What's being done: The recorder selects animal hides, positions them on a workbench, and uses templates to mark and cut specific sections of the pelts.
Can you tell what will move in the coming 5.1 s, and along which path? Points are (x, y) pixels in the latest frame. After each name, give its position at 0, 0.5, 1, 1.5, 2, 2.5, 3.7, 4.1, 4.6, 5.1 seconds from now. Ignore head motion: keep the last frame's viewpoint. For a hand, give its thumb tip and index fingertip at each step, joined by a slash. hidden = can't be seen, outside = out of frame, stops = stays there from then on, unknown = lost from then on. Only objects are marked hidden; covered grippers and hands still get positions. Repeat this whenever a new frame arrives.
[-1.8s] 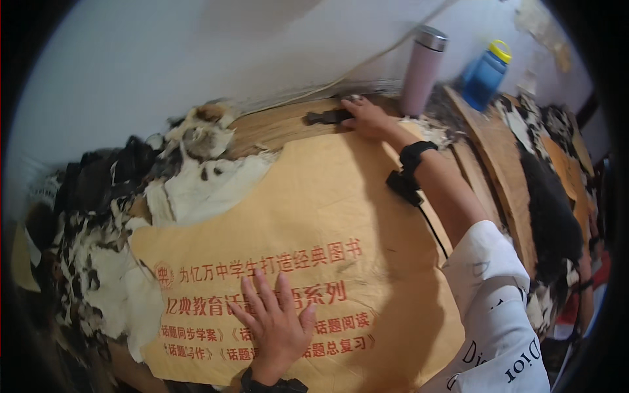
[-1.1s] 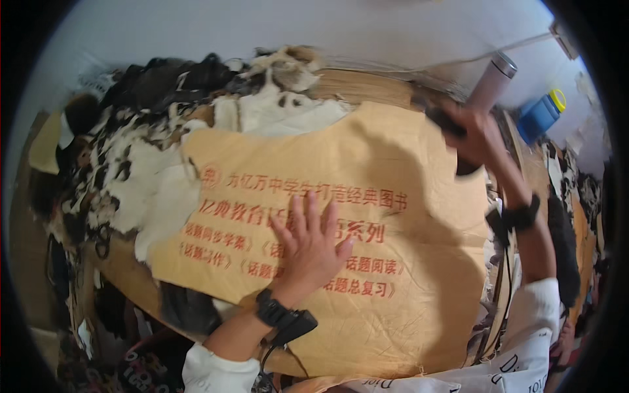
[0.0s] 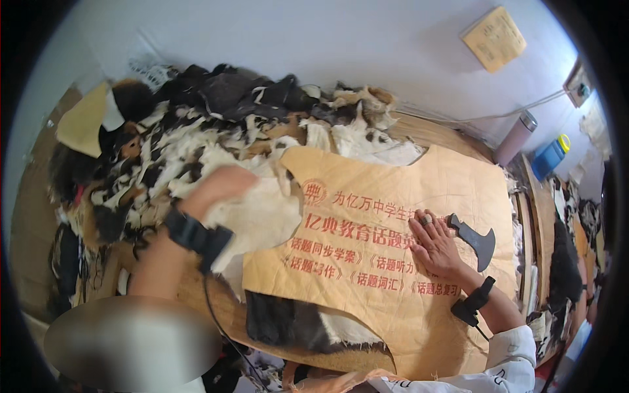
broad dark iron half-moon knife: hidden hidden hidden hidden hidden hidden hidden (180, 166) (152, 163) (402, 212)
white hide with dark brown fur: (260, 211) (260, 211) (260, 211) (260, 211) (245, 205) (251, 200) (255, 206) stops
tan and grey mottled fur scrap: (364, 103) (363, 110) (350, 80) (355, 97) (341, 99) stops
bunch of grey and white fur scraps: (177, 162) (177, 162) (177, 162) (177, 162) (177, 162) (177, 162) (191, 177) (180, 140) (171, 147) (171, 147)
left hand: (257, 184)/(249, 187) (334, 125)/(330, 101) (324, 67)/(327, 59) (338, 104)/(326, 83) (209, 173)/(198, 176) (255, 256)/(261, 248) (221, 211)/(222, 197) (176, 147)/(171, 148) (128, 140)/(120, 147) (338, 173)/(339, 176)
right hand: (416, 245)/(417, 220) (415, 255)/(415, 229) (416, 253)/(415, 227) (421, 259)/(419, 232) (419, 250)/(419, 224) (422, 251)/(423, 223) (420, 251)/(420, 225) (419, 250)/(422, 225) (420, 251)/(419, 225) (437, 227)/(440, 204)

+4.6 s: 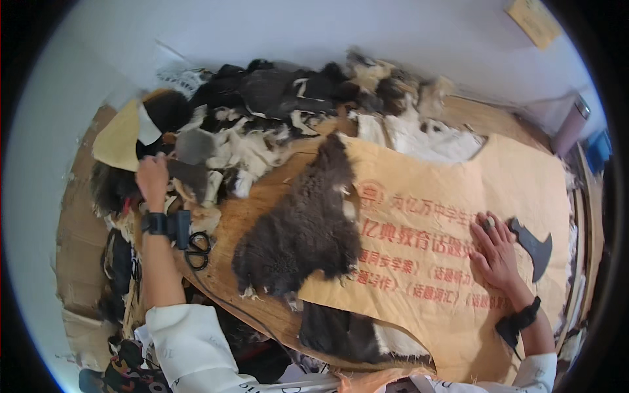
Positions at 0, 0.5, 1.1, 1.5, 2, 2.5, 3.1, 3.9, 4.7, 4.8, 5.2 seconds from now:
broad dark iron half-moon knife: (189, 177) (460, 220) (455, 234) stops
white hide with dark brown fur: (300, 226) (300, 226) (302, 219) (276, 206) (285, 216) (294, 217) (276, 216) (297, 208) stops
ragged cream hide with dark fur fringe: hidden (566, 249) (566, 249) (566, 249) (566, 249) (566, 249) (566, 249) (566, 249) (548, 250) (546, 244) (543, 242)
left hand: (161, 155)/(154, 163) (389, 174)/(390, 176) (295, 270)/(298, 253) (192, 178)/(197, 172) (316, 200)/(304, 174) (256, 179)/(241, 179) (239, 177)/(233, 173) (339, 158)/(339, 148) (539, 215)/(533, 186) unknown
right hand: (476, 256)/(476, 226) (495, 229)/(498, 202) (485, 235)/(483, 216) (485, 240)/(483, 225) (488, 242)/(483, 228) (482, 242)/(474, 223) (474, 247)/(466, 225) (457, 233)/(456, 213) (546, 184)/(543, 182) (542, 185)/(540, 182) (541, 186)/(542, 181)

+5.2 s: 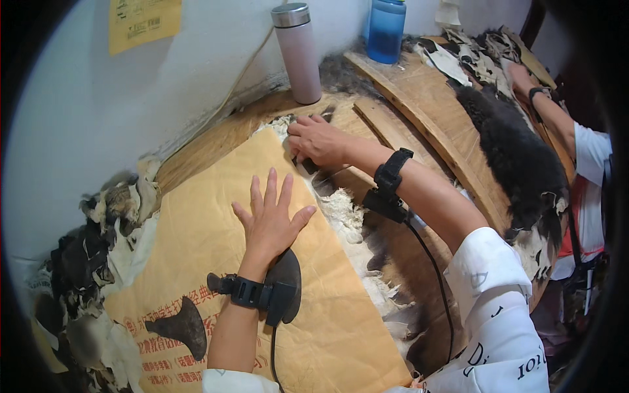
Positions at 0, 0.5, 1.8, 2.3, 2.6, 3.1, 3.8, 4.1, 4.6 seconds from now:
yellow paper vest template with red print: (255, 280) (255, 280) (255, 280) (255, 280) (255, 280) (220, 291) (210, 267) (217, 278) (253, 300)
ragged cream hide with dark fur fringe: (346, 218) (351, 226) (336, 210) (374, 277) (388, 309) (366, 335) (359, 278) stops
left hand: (310, 209)/(285, 179) (304, 200)/(286, 174) (254, 130)/(256, 122) (269, 256)/(271, 229) (326, 380)/(332, 353) (309, 371)/(311, 379) (258, 311)/(262, 322) (256, 325)/(262, 331) (373, 375)/(374, 343)
right hand: (298, 161)/(298, 153) (336, 156)/(345, 159) (337, 257)/(352, 249) (401, 250)/(405, 240) (423, 322)/(422, 312) (428, 363)/(431, 354) (341, 368)/(356, 336) (363, 365)/(375, 334) (462, 312)/(463, 296)

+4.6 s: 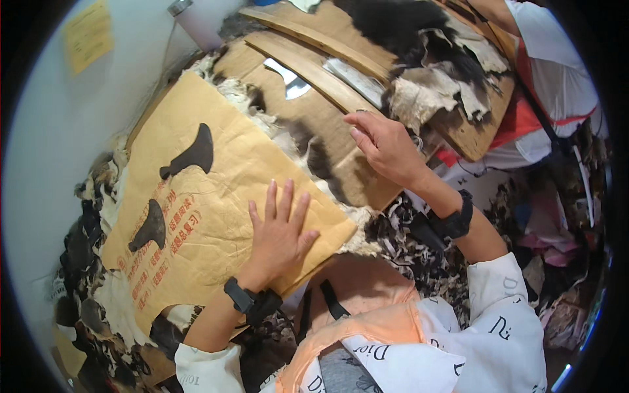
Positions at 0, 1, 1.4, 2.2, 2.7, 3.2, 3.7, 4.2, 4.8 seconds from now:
yellow paper vest template with red print: (216, 201) (216, 201) (220, 210) (209, 209) (210, 214) (212, 209) stops
black iron half-moon knife with knobbed handle: (194, 154) (194, 154) (194, 154) (194, 154) (194, 154) (194, 154) (194, 154) (197, 158) (166, 157)
broad dark iron half-moon knife: (150, 228) (150, 228) (150, 228) (150, 228) (150, 228) (150, 228) (154, 227) (141, 219) (141, 219)
shiny steel half-moon knife: (289, 80) (271, 76) (257, 65) (254, 130) (250, 143) (248, 150) (247, 154) stops
left hand: (316, 233)/(303, 194) (300, 253)/(302, 230) (141, 310)/(145, 308) (138, 281)/(145, 286) (141, 276)/(144, 281) (142, 277)/(138, 283) (158, 245)/(149, 221) (183, 186)/(177, 165) (224, 187)/(210, 164)
right hand: (356, 131)/(351, 118) (275, 85)/(284, 79) (261, 73)/(269, 73) (269, 137)/(257, 125) (267, 148)/(255, 132) (265, 158)/(257, 143) (257, 165)/(252, 146) (253, 166)/(249, 150) (253, 163)/(253, 153)

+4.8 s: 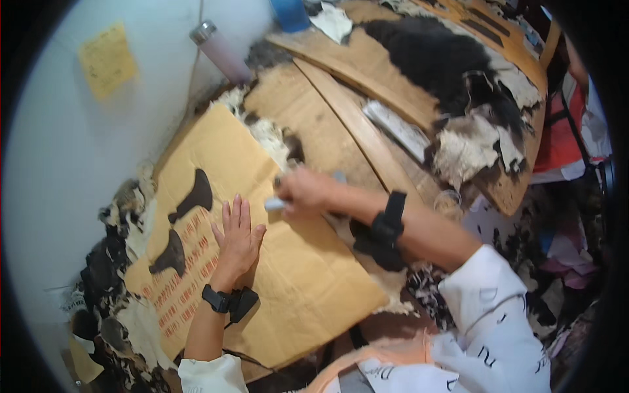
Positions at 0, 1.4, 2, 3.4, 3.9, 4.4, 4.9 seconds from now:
shiny steel half-moon knife: (280, 203) (287, 161) (282, 156) (230, 223) (269, 202) (360, 174) (363, 282)
long wooden strip: (356, 128) (356, 128) (356, 128) (213, 246) (251, 229) (240, 210) (240, 210)
ragged cream hide with dark fur fringe: (280, 152) (340, 209) (340, 220) (344, 215) (344, 215) (344, 215) (346, 222)
left hand: (257, 230)/(241, 205) (356, 269)/(326, 231) (353, 264)/(323, 228) (279, 314)/(255, 292) (276, 319)/(257, 300) (381, 316)/(356, 285) (398, 314)/(388, 301)
right hand: (289, 210)/(288, 199) (294, 179)/(300, 168) (284, 177)/(296, 173) (239, 228)/(218, 222) (277, 209)/(255, 203) (305, 168)/(302, 180) (373, 303)/(367, 303)

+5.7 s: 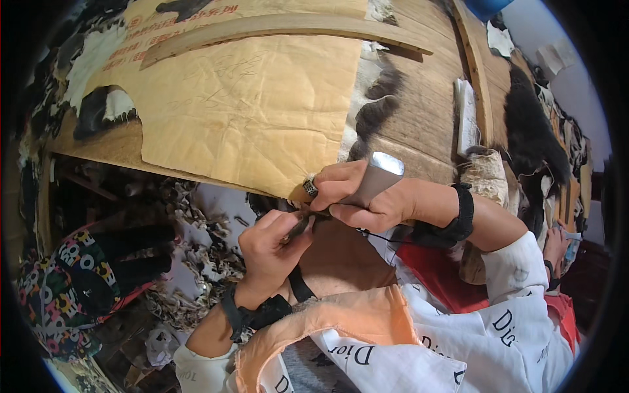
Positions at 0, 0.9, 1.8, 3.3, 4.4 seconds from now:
shiny steel half-moon knife: (370, 187) (316, 144) (288, 153) (277, 209) (303, 115)
ragged cream hide with dark fur fringe: (369, 103) (372, 91) (372, 104) (368, 107) (385, 86)
left hand: (307, 228)/(303, 219) (244, 241)/(244, 220) (310, 166)/(318, 163) (317, 246)/(315, 199) (343, 143)/(330, 128)
right hand: (340, 211)/(320, 208) (297, 175)/(289, 178) (345, 205)/(347, 189) (330, 215)/(340, 207) (375, 153)/(363, 157)

